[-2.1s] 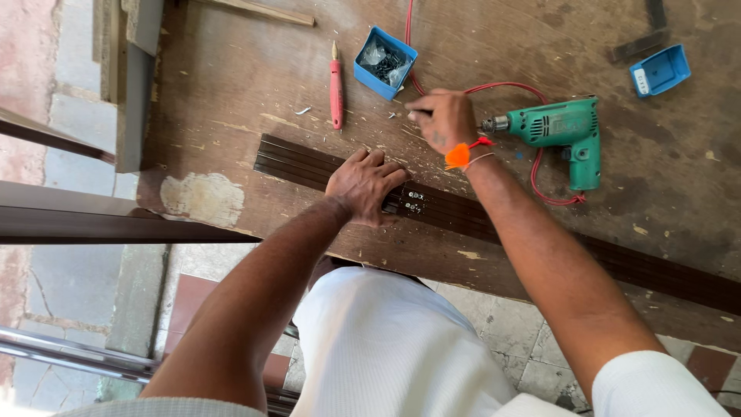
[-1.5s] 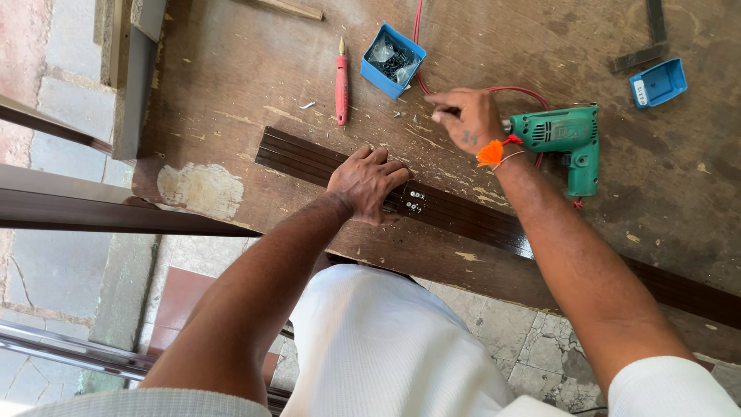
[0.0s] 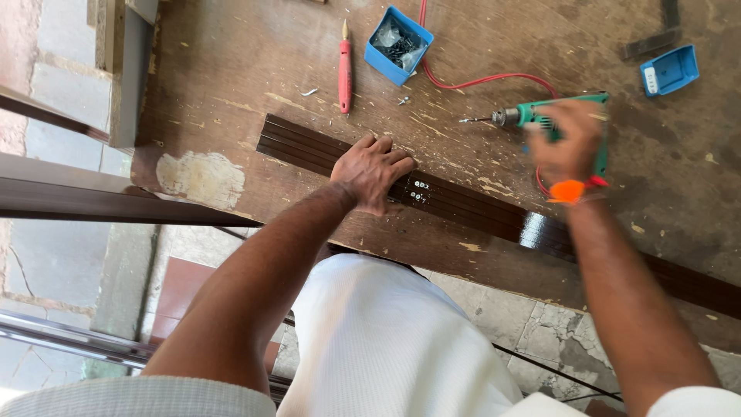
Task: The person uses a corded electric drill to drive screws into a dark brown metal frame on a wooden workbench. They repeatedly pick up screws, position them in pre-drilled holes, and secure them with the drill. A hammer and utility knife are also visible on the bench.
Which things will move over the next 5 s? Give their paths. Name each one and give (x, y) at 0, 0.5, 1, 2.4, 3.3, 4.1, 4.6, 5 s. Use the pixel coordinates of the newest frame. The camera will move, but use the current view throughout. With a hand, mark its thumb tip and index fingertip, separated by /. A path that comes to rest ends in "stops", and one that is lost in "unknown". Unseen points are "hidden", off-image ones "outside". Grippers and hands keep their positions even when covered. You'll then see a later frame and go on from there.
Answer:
right hand: (532, 128)/(536, 115) (460, 119)/(453, 113) (449, 90)/(453, 87) (478, 229)/(477, 232) (478, 242)/(477, 242) (479, 250)/(480, 248) (472, 305)/(473, 299) (484, 186)/(479, 180)

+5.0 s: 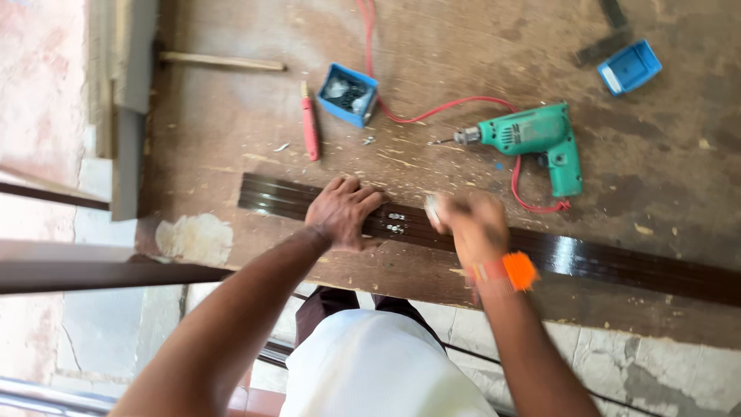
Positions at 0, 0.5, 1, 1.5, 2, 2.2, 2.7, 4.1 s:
green corded electric drill: (534, 134) (534, 134) (534, 134) (534, 134) (534, 134) (550, 139) (657, 204) (421, 233)
small bunch of silver screws: (434, 211) (379, 141) (386, 138) stops
small silver screw: hidden hidden (429, 154) (431, 153) (433, 155) (443, 154) (562, 71) hidden
left hand: (377, 245)/(382, 196) (382, 254)/(385, 205) (384, 253)/(390, 201) (384, 252)/(389, 202) (388, 251)/(393, 200) (390, 249)/(394, 198) (394, 250)/(398, 200) (406, 249)/(413, 194)
right hand: (447, 222)/(443, 216) (400, 129)/(393, 122) (440, 154)/(428, 144) (441, 152)/(433, 143) (545, 156)/(553, 122) (564, 186)/(595, 133) (625, 230)/(661, 167) (440, 268)/(413, 206)

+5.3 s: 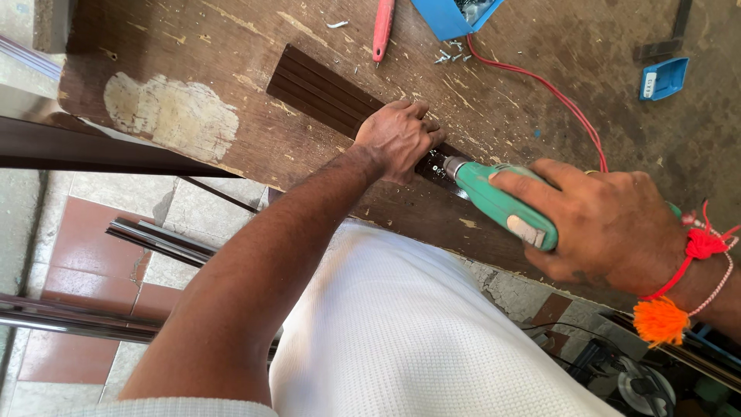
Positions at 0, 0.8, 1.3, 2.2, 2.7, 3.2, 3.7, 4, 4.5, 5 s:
green corded electric drill: (512, 205) (504, 203) (505, 194) (543, 237) (544, 241) (539, 244) (537, 246) (544, 250) (554, 260) (564, 252)
small silver screw: hidden hidden hidden hidden hidden hidden hidden (407, 13) (435, 133) (480, 137)
left hand: (409, 183)/(440, 128) (410, 186)/(437, 130) (403, 181)/(436, 131) (434, 36)/(418, 16) (431, 42)/(407, 22) (418, 45)/(402, 26) (404, 52)/(393, 20) (414, 23)/(416, 10) (423, 117)/(426, 129) (431, 139)/(427, 126)
right hand: (524, 239)/(502, 174) (519, 240)/(488, 174) (518, 231)/(492, 162) (538, 271)/(549, 216) (538, 275)/(548, 221) (532, 275)/(545, 224) (529, 277)/(545, 226) (531, 278)/(555, 225) (539, 293)/(574, 239) (547, 281)/(585, 227)

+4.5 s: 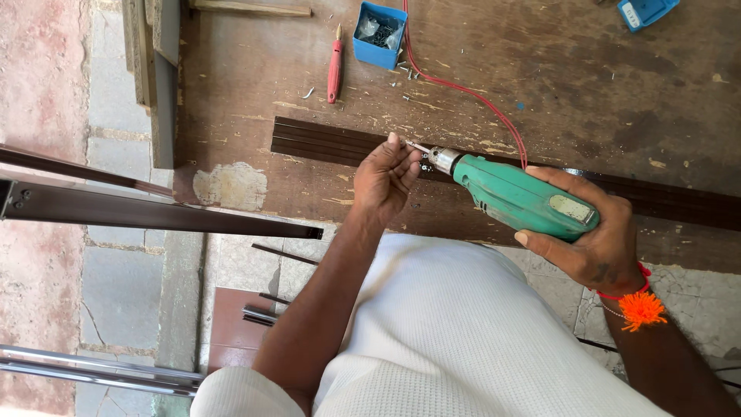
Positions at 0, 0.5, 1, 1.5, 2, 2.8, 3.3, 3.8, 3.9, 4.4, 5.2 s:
green corded electric drill: (523, 199) (523, 188) (477, 201) (465, 196) (436, 180) (420, 192) (424, 194) (426, 183) (424, 183) (506, 207) (497, 200)
small silver screw: (409, 142) (400, 129) (404, 162) (405, 157) hidden hidden hidden hidden hidden hidden hidden
left hand: (392, 136)/(401, 143) (407, 149)/(404, 140) (423, 184)/(426, 134) (426, 180)/(430, 135) (424, 153)/(436, 132) (426, 160)/(436, 138) (426, 158)/(438, 135) (422, 168)/(431, 141) (417, 178)/(428, 140) (407, 89)/(405, 92) (393, 125)/(404, 127)
right hand: (523, 235)/(534, 173) (520, 220)/(532, 158) (481, 230)/(481, 173) (469, 225)/(469, 170) (441, 217)/(433, 162) (422, 228)/(406, 168) (423, 230)/(409, 171) (431, 220)/(416, 163) (431, 216)/(415, 161) (504, 238)/(517, 178) (489, 236)/(515, 176)

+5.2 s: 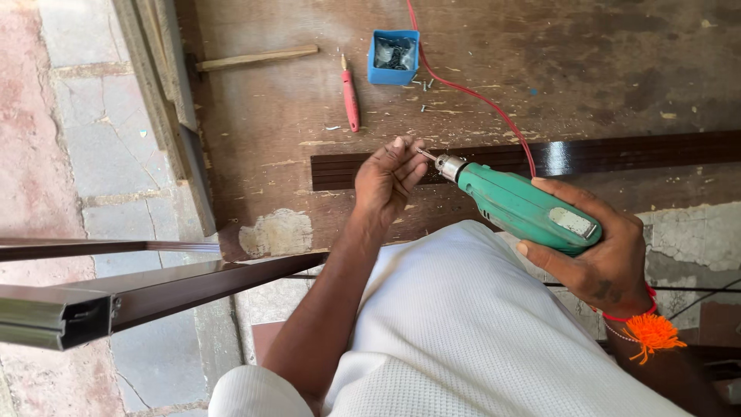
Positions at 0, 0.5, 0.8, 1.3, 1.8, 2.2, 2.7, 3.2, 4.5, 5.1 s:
green corded electric drill: (527, 208) (531, 209) (521, 204) (496, 197) (481, 178) (464, 193) (469, 173) (467, 171) (580, 192) (546, 192)
small silver screw: (415, 147) (415, 152) (439, 156) (433, 170) hidden hidden hidden hidden hidden hidden
left hand: (397, 142)/(408, 142) (404, 147)/(416, 153) (440, 177)/(419, 134) (447, 175)/(419, 147) (426, 186)/(422, 145) (424, 173)/(426, 154) (423, 165)/(424, 155) (424, 164)/(428, 151) (418, 93)/(417, 95) (410, 140)/(419, 140)
right hand: (525, 245)/(541, 183) (527, 245)/(541, 183) (520, 233)/(532, 176) (498, 226)/(499, 173) (496, 208)/(472, 156) (490, 218)/(448, 177) (500, 214)/(449, 163) (501, 210)/(452, 159) (584, 225)/(599, 159) (551, 228)/(565, 166)

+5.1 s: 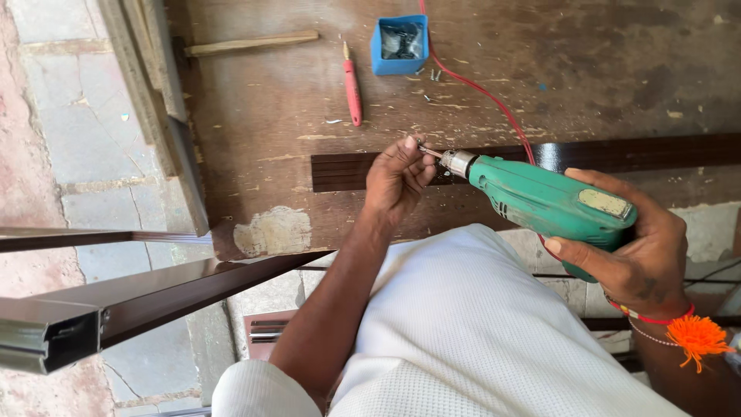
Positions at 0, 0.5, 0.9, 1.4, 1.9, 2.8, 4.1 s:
green corded electric drill: (550, 204) (538, 200) (501, 212) (493, 209) (452, 194) (447, 207) (561, 69)
small silver screw: (420, 147) (411, 141) (428, 173) (428, 176) hidden hidden hidden
left hand: (408, 139)/(417, 139) (402, 143)/(414, 138) (443, 185)/(419, 137) (444, 183)/(420, 138) (414, 163)/(424, 137) (412, 166)/(419, 143) (405, 190)/(403, 143)
right hand: (553, 240)/(570, 178) (542, 234)/(562, 173) (510, 242)/(513, 184) (505, 242)/(497, 182) (473, 226)/(446, 175) (476, 257)/(433, 192) (571, 55)/(550, 51)

